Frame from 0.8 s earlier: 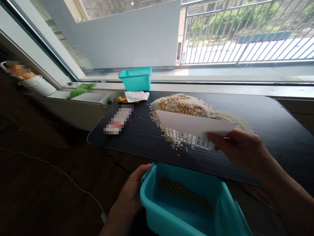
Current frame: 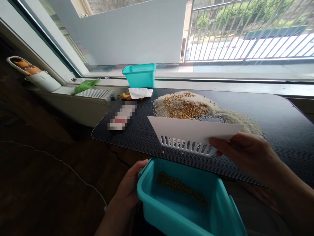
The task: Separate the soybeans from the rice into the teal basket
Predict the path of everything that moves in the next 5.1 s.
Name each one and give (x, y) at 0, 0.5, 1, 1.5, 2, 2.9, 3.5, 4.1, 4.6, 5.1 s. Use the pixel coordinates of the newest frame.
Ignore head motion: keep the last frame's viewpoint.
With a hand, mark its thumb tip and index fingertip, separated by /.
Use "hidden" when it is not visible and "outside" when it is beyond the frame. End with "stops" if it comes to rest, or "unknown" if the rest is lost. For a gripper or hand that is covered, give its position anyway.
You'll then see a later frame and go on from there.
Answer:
white slotted plastic divider: (191, 134) (241, 125) (231, 122) (224, 131) (230, 136) (233, 133) (227, 130) (224, 140) (211, 154) (155, 139)
teal basket containing soybeans: (187, 199) (197, 201) (200, 203) (201, 203) (201, 205) (201, 204) (200, 205) (199, 204) (177, 197) (150, 181)
left hand: (150, 161)/(150, 167) (156, 163)/(157, 167) (161, 163)/(164, 167) (161, 163)/(165, 166) (161, 164)/(165, 167) (161, 164)/(165, 167) (161, 164)/(165, 167) (160, 164)/(165, 166) (145, 159)/(139, 164) (124, 153)/(114, 160)
right hand: (209, 143)/(215, 151) (256, 138)/(260, 144) (249, 133)/(250, 138) (244, 142)/(243, 145) (254, 147)/(254, 152) (256, 144)/(253, 146) (247, 138)/(243, 138) (248, 147)/(246, 152) (236, 159)/(232, 160) (169, 145)/(169, 146)

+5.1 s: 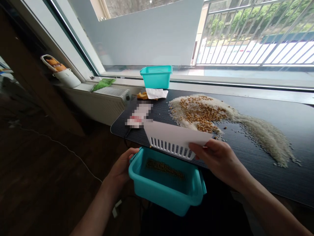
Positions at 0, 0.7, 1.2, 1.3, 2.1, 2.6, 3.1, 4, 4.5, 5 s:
white slotted plastic divider: (175, 139) (222, 147) (258, 153) (265, 155) outside (301, 162) (295, 139) (273, 138) (274, 140) (286, 147)
teal basket containing soybeans: (166, 180) (181, 192) (179, 193) (178, 194) (211, 209) (238, 225) (237, 223) (235, 220) (233, 222) (234, 222)
left hand: (140, 150)/(132, 156) (152, 160)/(154, 157) (149, 164)/(151, 163) (149, 165)/(152, 163) (175, 165)/(165, 169) (189, 169)/(180, 174) unknown
right hand: (191, 146)/(189, 148) (233, 166)/(231, 163) (267, 173)/(262, 172) (274, 175)/(269, 175) outside outside outside (306, 151)/(308, 160) (305, 154)/(309, 163) outside

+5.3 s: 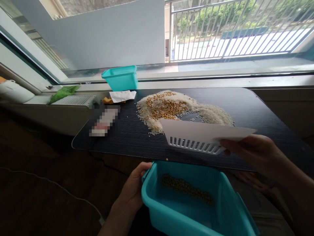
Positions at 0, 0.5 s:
white slotted plastic divider: (202, 136) (196, 122)
teal basket containing soybeans: (192, 200) (180, 195)
left hand: (153, 165)/(143, 173) (144, 162)/(136, 171)
right hand: (222, 145)/(223, 148) (208, 133)/(213, 138)

